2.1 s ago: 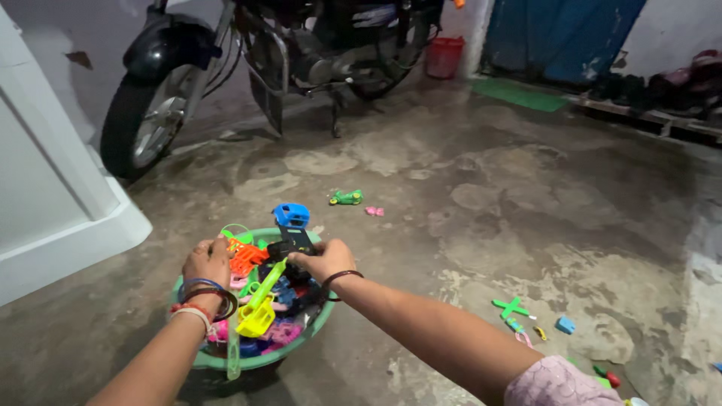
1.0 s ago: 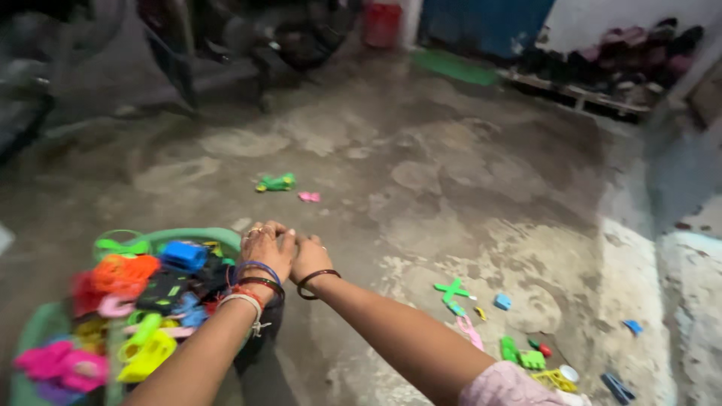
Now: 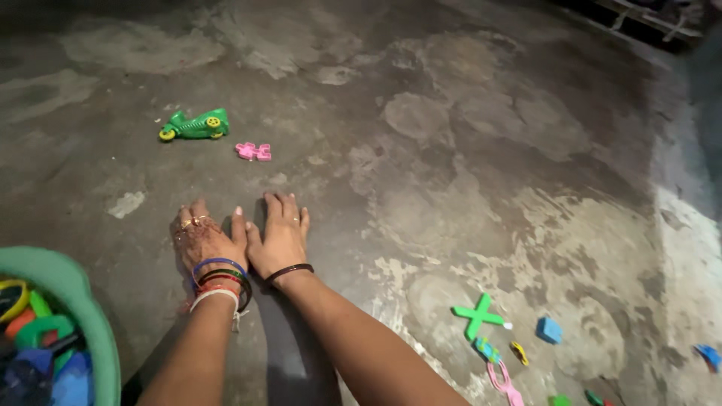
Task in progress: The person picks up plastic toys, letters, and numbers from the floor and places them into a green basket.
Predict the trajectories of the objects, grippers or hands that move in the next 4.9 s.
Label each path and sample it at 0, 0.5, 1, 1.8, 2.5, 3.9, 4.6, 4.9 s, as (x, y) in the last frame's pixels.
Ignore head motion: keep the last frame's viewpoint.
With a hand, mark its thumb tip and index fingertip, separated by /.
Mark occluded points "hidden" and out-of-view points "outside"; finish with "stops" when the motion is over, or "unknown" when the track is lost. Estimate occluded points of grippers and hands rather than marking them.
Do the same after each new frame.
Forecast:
green toy scooter: (195, 126) (195, 126) (199, 154) (258, 230) (217, 273) outside outside outside
small pink toy piece: (253, 151) (259, 156) (266, 162) (326, 255) (304, 341) stops
left hand: (240, 211)/(199, 198) (214, 196)/(172, 176) (203, 192)/(172, 171) (250, 238)/(237, 223) (181, 276)/(168, 259) outside outside outside
right hand: (249, 227)/(269, 194) (213, 189)/(199, 141) (200, 185)/(201, 142) (271, 274)/(258, 233) (239, 389)/(197, 310) outside outside outside

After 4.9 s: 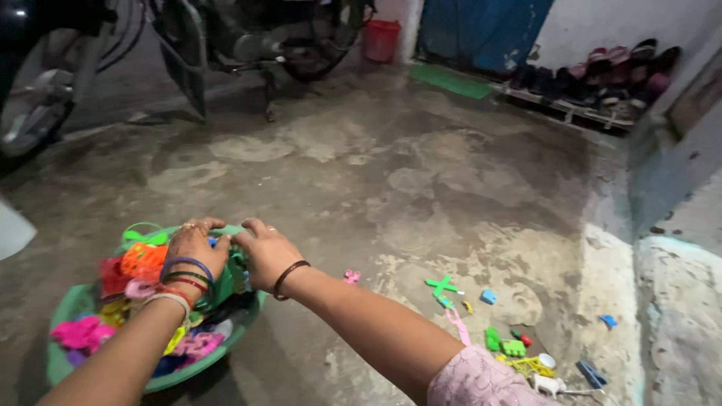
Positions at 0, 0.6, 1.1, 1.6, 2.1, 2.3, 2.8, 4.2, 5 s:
small pink toy piece: (351, 276) (351, 276) (351, 276) (355, 275) (354, 256) (327, 238) (262, 227) hidden hidden
blue toy van: (212, 241) (195, 248) stops
left hand: (227, 238)/(219, 226) (323, 251)/(324, 218) (349, 272)/(346, 249) (349, 284)/(346, 268) (351, 250)/(344, 252) (332, 242)/(323, 250) (252, 210)/(252, 227) (248, 216)/(244, 213) (384, 251)/(383, 241)
right hand: (248, 271)/(234, 240) (347, 254)/(333, 220) (382, 271)/(368, 244) (362, 286)/(355, 263) (359, 260)/(359, 254) (335, 244)/(339, 248) (271, 220)/(267, 222) (253, 249)/(260, 203) (405, 259)/(406, 221)

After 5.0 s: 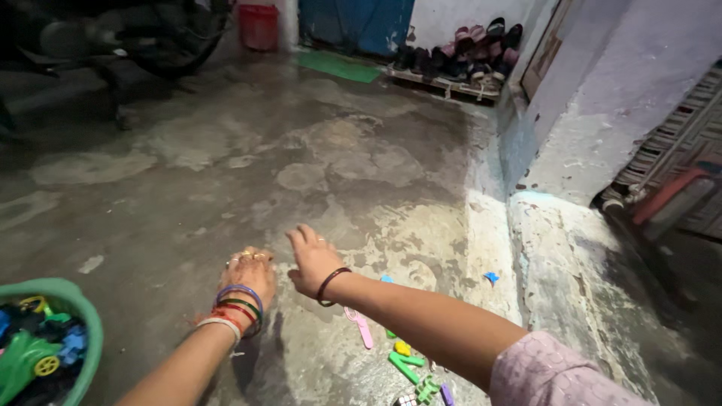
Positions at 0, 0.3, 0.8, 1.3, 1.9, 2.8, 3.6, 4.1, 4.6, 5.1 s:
green plastic letter X: (343, 278) (343, 278) (337, 274) (329, 280) (257, 261) (176, 236) outside outside hidden hidden
small turquoise toy car: (352, 295) (352, 295) hidden hidden (273, 283) hidden hidden outside outside outside
left hand: (271, 268)/(269, 256) (312, 280)/(309, 268) (325, 287)/(322, 272) (319, 294)/(315, 278) (257, 268)/(252, 260) (156, 230)/(161, 227) outside outside outside outside
right hand: (293, 276)/(290, 231) (339, 276)/(332, 241) (344, 293)/(344, 269) (331, 291)/(332, 277) (273, 276)/(271, 257) (193, 221)/(190, 227) outside outside outside outside

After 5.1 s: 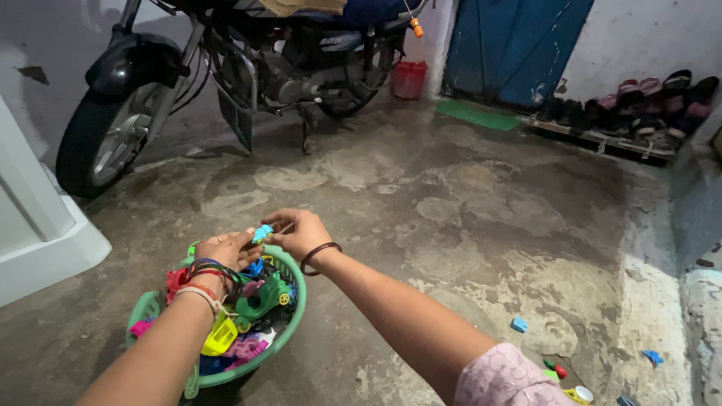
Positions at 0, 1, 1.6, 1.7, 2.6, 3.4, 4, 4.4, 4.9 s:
long pink toy with loop: (483, 345) (483, 345) (483, 345) (483, 345) (483, 345) (483, 345) (458, 330) (443, 321) (395, 272)
left hand: (251, 231)/(252, 235) (234, 205)/(262, 222) (218, 219)/(218, 232) (226, 221)/(224, 232) (363, 245)/(352, 238) (438, 297)/(431, 286) (451, 326)/(449, 315) (446, 324)/(442, 318) (378, 270)/(378, 273)
right hand: (268, 240)/(265, 223) (255, 242)/(254, 228) (238, 256)/(239, 242) (235, 255)/(236, 239) (368, 253)/(369, 239) (452, 297)/(454, 284) (458, 334)/(458, 322) (446, 326)/(448, 323) (410, 273)/(410, 276)

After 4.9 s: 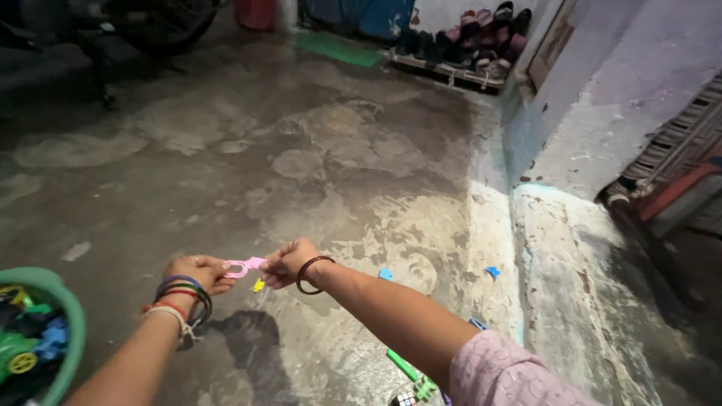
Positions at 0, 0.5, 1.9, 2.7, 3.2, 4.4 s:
long pink toy with loop: (245, 266) (136, 249) outside stops
small yellow toy: (258, 285) (258, 285) (258, 285) (258, 285) (263, 285) (50, 281)
left hand: (227, 263)/(228, 266) (89, 247)/(89, 246) (68, 268)/(63, 243) (239, 285)/(239, 274) (250, 297)/(251, 284) (6, 268)/(18, 268)
right hand: (264, 264)/(266, 267) (173, 256)/(169, 246) (111, 265)/(92, 254) (270, 267)/(260, 260) (267, 280)/(262, 275) (65, 278)/(66, 278)

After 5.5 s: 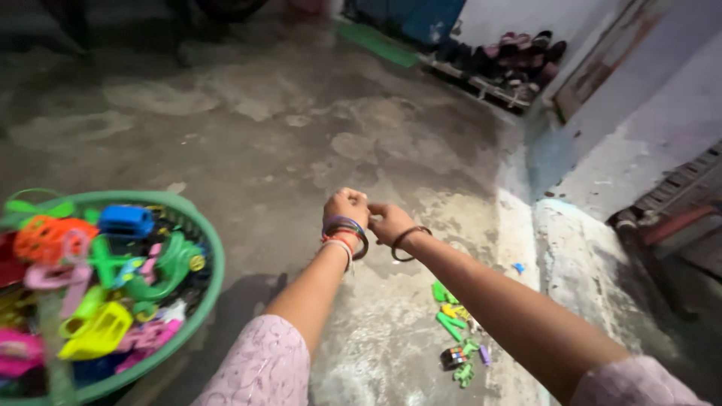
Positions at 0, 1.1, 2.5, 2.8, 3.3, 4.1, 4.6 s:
small blue toy plane: (518, 267) (518, 267) (455, 250) (415, 243) (375, 205) (240, 195) (152, 215)
light blue toy block: (440, 250) (440, 250) (445, 251) (418, 267) (411, 271) stops
left hand: (364, 194)/(360, 197) (499, 313)/(496, 283) (454, 268)/(453, 254) (423, 255)/(417, 253) (395, 211)/(397, 190) (277, 207)/(253, 185) (186, 222)/(157, 202)
right hand: (366, 219)/(364, 212) (503, 285)/(513, 292) (466, 268)/(471, 254) (440, 260)/(438, 245) (420, 231)/(408, 213) (299, 232)/(273, 186) (214, 264)/(174, 209)

